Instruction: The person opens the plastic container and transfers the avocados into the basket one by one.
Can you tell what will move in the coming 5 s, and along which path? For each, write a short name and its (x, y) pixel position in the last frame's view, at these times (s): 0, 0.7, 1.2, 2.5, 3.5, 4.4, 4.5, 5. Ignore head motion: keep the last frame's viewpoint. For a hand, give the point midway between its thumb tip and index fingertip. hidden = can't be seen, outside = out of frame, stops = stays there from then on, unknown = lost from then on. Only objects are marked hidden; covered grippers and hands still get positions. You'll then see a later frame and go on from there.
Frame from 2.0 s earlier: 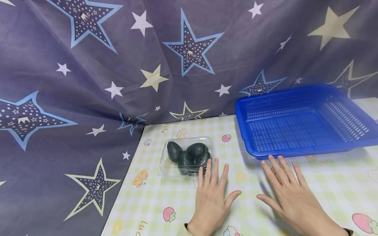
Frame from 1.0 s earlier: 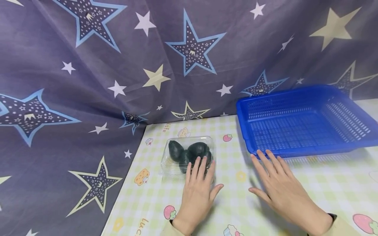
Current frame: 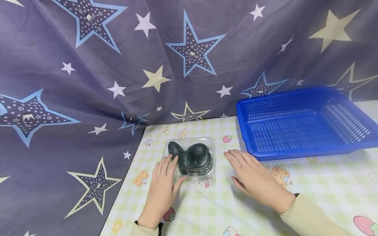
left hand: (177, 166) (171, 164) (168, 164) (167, 168) (167, 168) (167, 167) stops
right hand: (223, 164) (201, 167) (202, 167) (203, 163) (199, 162) stops

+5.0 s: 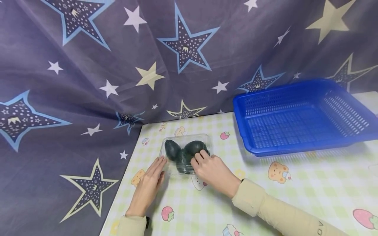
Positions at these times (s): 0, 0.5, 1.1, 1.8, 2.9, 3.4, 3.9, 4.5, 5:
left hand: (161, 165) (160, 165) (158, 161) (155, 152) (148, 137) (148, 131) (150, 126) (157, 132) (156, 140)
right hand: (193, 160) (193, 161) (193, 160) (191, 150) (194, 130) (197, 124) (199, 116) (199, 122) (195, 136)

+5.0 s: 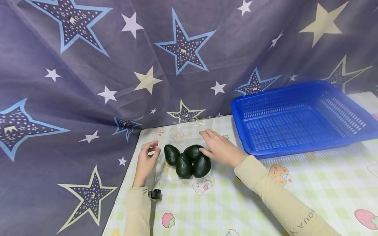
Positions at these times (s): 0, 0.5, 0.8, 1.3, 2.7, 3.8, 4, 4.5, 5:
dark green avocado: (202, 167) (202, 167) (201, 167) (200, 166) (211, 150) (237, 133) (243, 128) (254, 126) (261, 134)
left hand: (156, 144) (159, 153) (160, 156) stops
right hand: (195, 140) (191, 154) (192, 163) (191, 169) (201, 152) (229, 135) (234, 131) (244, 128) (249, 135)

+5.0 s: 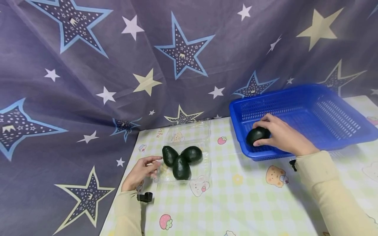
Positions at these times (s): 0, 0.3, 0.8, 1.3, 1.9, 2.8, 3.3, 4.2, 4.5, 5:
dark green avocado: (259, 136) (262, 140) (263, 136) (265, 137) (268, 139) stops
dark green avocado: (191, 155) (191, 155) (191, 155) (191, 155) (191, 155) (191, 155) (191, 156) (190, 153) (192, 151) (199, 144)
right hand: (247, 136) (250, 141) (249, 133) (231, 126) (206, 135) (186, 153) (183, 158) (184, 154) (185, 152) (193, 144)

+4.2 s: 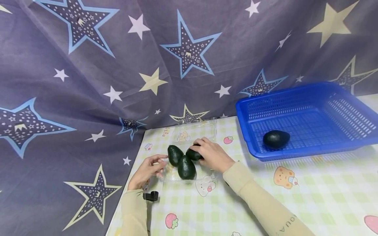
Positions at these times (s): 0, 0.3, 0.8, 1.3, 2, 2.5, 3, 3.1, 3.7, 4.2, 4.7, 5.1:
dark green avocado: (196, 153) (197, 151) (205, 144) (222, 135) (249, 127) (259, 127) (260, 131) (261, 132) (262, 141) stops
right hand: (190, 154) (191, 151) (199, 144) (215, 135) (242, 127) (252, 126) (252, 130) (252, 131) (254, 136) (244, 129) (223, 129) (208, 136)

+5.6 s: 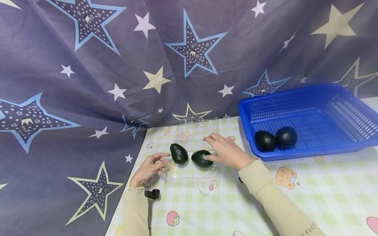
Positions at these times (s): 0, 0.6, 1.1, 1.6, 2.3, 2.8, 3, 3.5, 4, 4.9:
dark green avocado: (203, 159) (202, 158) (201, 159) (201, 157) (208, 148) (220, 143) (222, 141) (232, 137) (241, 133) (260, 131)
right hand: (199, 148) (194, 155) (193, 160) (192, 158) (198, 149) (210, 142) (213, 140) (223, 136) (232, 132) (250, 129)

